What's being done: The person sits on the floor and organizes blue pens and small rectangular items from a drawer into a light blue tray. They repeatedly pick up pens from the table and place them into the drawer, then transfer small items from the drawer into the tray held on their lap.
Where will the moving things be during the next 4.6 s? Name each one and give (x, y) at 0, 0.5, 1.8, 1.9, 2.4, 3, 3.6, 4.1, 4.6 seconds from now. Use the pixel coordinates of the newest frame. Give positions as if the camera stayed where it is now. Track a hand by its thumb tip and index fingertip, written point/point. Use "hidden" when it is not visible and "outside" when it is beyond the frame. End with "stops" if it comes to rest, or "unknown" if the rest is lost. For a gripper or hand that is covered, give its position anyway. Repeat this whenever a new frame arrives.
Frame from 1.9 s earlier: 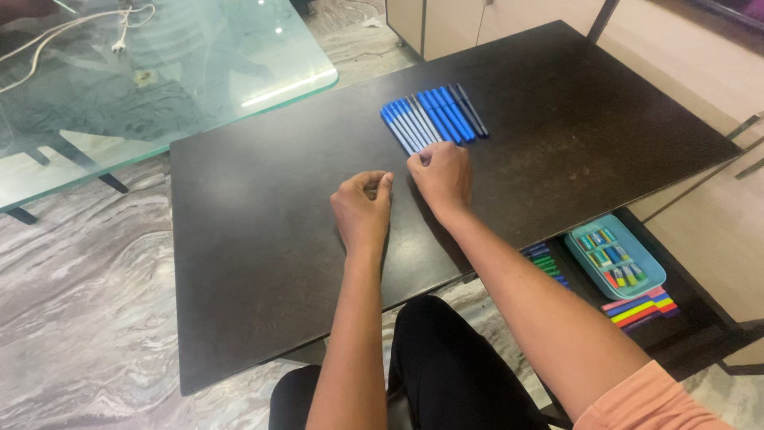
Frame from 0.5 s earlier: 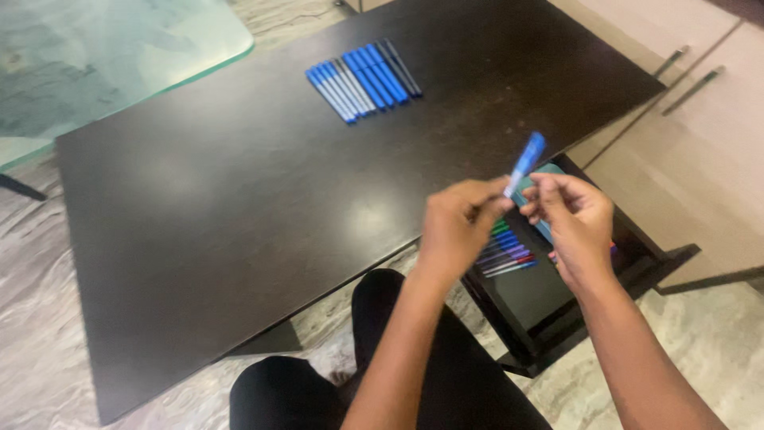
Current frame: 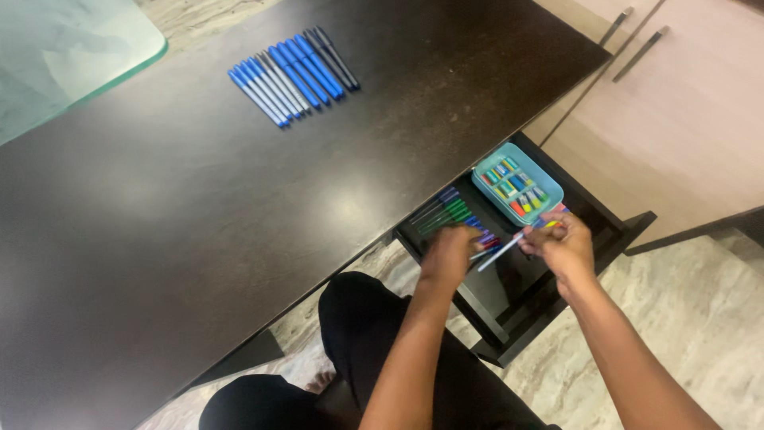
white pen with blue cap: (506, 247) (495, 260) (487, 253) stops
left hand: (479, 244)/(482, 232) (461, 250)/(463, 252) (461, 246)/(464, 246) (459, 244)/(461, 243) (461, 247)/(462, 242) (489, 235)/(484, 215) (211, 153)/(193, 145) (216, 157)/(201, 147) (214, 155)/(202, 149)
right hand: (528, 230)/(539, 217) (503, 253)/(517, 247) (501, 247)/(507, 252) (501, 250)/(506, 251) (502, 251)/(509, 247) (507, 169)/(511, 167) (296, 133)/(295, 122) (270, 125)/(274, 115) (276, 124)/(285, 128)

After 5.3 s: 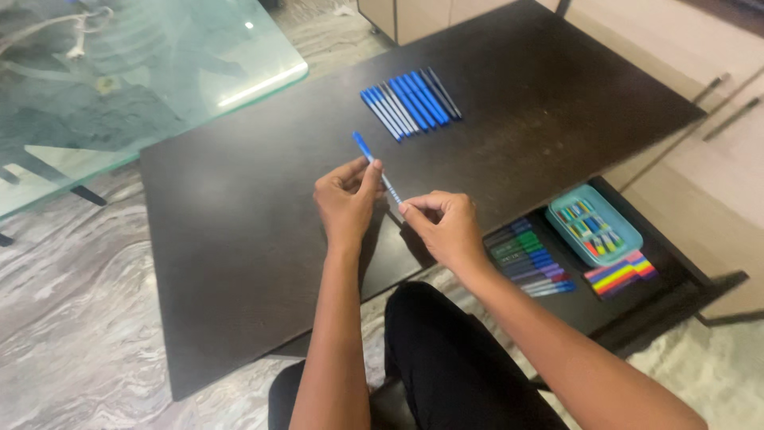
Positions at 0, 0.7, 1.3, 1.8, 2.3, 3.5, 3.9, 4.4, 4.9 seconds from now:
white pen with blue cap: (378, 171) (600, 248) (561, 291) stops
left hand: (376, 160)/(370, 155) (593, 259)/(600, 247) (544, 280)/(539, 270) (528, 272)/(531, 273) (529, 275)/(531, 274) (542, 267)/(541, 265) (585, 235)/(592, 220) (415, 148)/(408, 136) (328, 167)/(320, 162)
right hand: (402, 207)/(403, 206) (632, 229)/(625, 226) (600, 285)/(598, 278) (577, 283)/(584, 283) (578, 286)/(583, 283) (585, 269)/(583, 268) (592, 226)/(589, 225) (505, 190)/(503, 187) (394, 138)/(397, 127)

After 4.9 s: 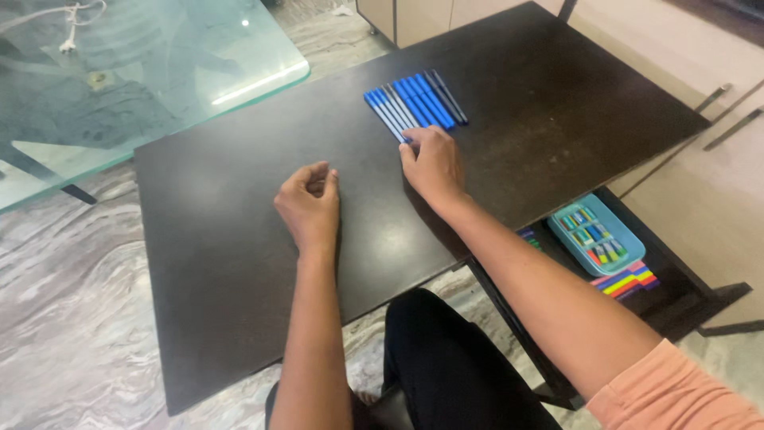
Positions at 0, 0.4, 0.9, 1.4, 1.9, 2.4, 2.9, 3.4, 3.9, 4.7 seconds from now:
white pen with blue cap: (384, 118) (385, 116) (381, 132) (373, 153) (454, 183) (599, 256) (593, 282) (595, 296) (577, 299) (574, 306)
left hand: (334, 171)/(326, 166) (337, 172)/(330, 165) (338, 171)/(331, 166) (365, 165)/(358, 160) (460, 190)/(457, 170) (582, 269)/(607, 246) (579, 287)/(601, 277) (555, 274)/(552, 272) (546, 288)/(537, 285) (538, 288)/(538, 286)
right hand: (403, 143)/(405, 132) (398, 148)/(401, 139) (402, 145)/(405, 147) (411, 181)/(410, 182) (485, 222)/(481, 217) (623, 251)/(618, 244) (626, 275)/(626, 267) (632, 283)/(638, 278) (612, 290)/(613, 286) (599, 300)/(606, 297)

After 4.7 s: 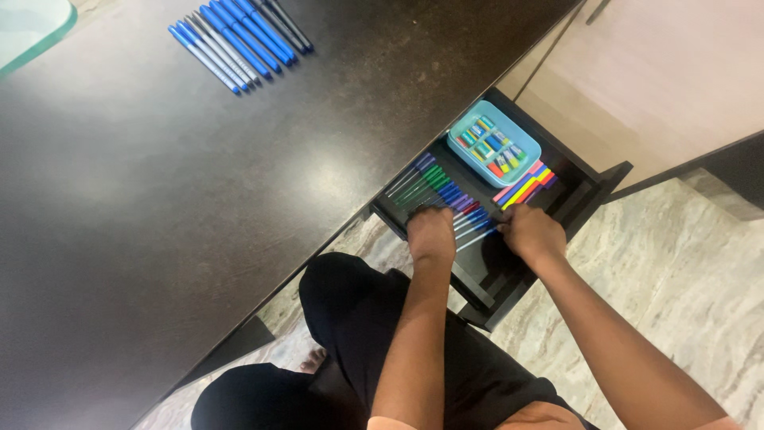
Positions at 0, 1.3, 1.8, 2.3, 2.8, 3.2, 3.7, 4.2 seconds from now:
white pen with blue cap: (203, 60) (203, 60) (203, 60) (203, 60) (203, 60) (203, 60) (203, 60) (219, 96)
left hand: (444, 226)/(445, 224) (443, 225)/(442, 224) (448, 224)/(445, 225) (495, 210)/(489, 205) (240, 118)/(235, 114) (176, 126)/(174, 124) (172, 127)/(165, 122) (165, 130)/(134, 114)
right hand: (500, 227)/(508, 221) (484, 232)/(499, 218) (478, 225)/(498, 211) (478, 234)/(488, 223) (445, 234)/(450, 235) (249, 129)/(256, 127) (207, 104)/(215, 89) (218, 120)/(232, 119)

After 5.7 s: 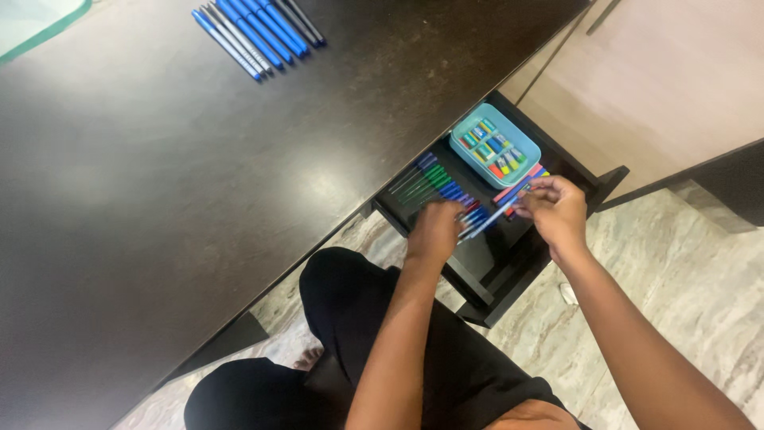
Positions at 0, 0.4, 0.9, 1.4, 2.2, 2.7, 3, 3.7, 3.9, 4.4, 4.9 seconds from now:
white pen with blue cap: (499, 211) (493, 231) (482, 232) (482, 236) (481, 234) (482, 233) (481, 233) (482, 231) (482, 231) (481, 235) (478, 242)
left hand: (461, 223)/(465, 213) (458, 235)/(453, 224) (452, 222)/(453, 224) (453, 225)/(453, 226) (453, 227)/(452, 224) (452, 226)/(453, 222) (452, 225)/(453, 224) (452, 228)/(452, 222) (453, 223)/(455, 222) (496, 190)/(487, 187) (367, 36)/(354, 43)
right hand: (523, 191)/(528, 185) (509, 207)/(519, 201) (502, 217)/(512, 208) (499, 225)/(506, 222) (502, 226)/(504, 216) (507, 226)/(497, 215) (504, 225)/(500, 212) (505, 225)/(500, 212) (506, 223)/(497, 211) (499, 219)/(500, 210) (491, 228)/(493, 215)

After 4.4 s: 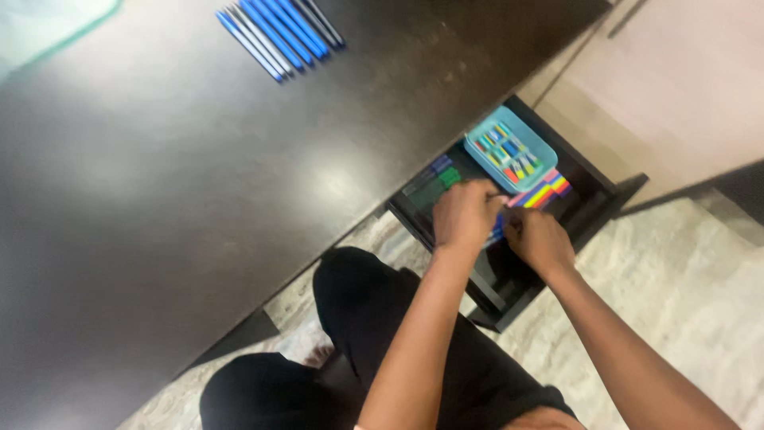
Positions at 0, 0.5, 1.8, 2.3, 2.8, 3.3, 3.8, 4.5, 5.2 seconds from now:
white pen with blue cap: (250, 48) (250, 48) (234, 66) (492, 106) (524, 205) (505, 241) (497, 243) stops
left hand: (504, 201)/(496, 198) (378, 53)/(366, 59) (241, 97)/(228, 83) (479, 167)/(471, 143) (500, 235)/(504, 217) (463, 240)/(469, 243) stops
right hand: (507, 229)/(509, 220) (499, 238)/(502, 225) (481, 247)/(482, 233) (500, 216)/(500, 210) (557, 179)/(554, 170) (536, 218)/(535, 211) (528, 234)/(523, 235) (508, 236)/(509, 221) (519, 229)/(510, 216)

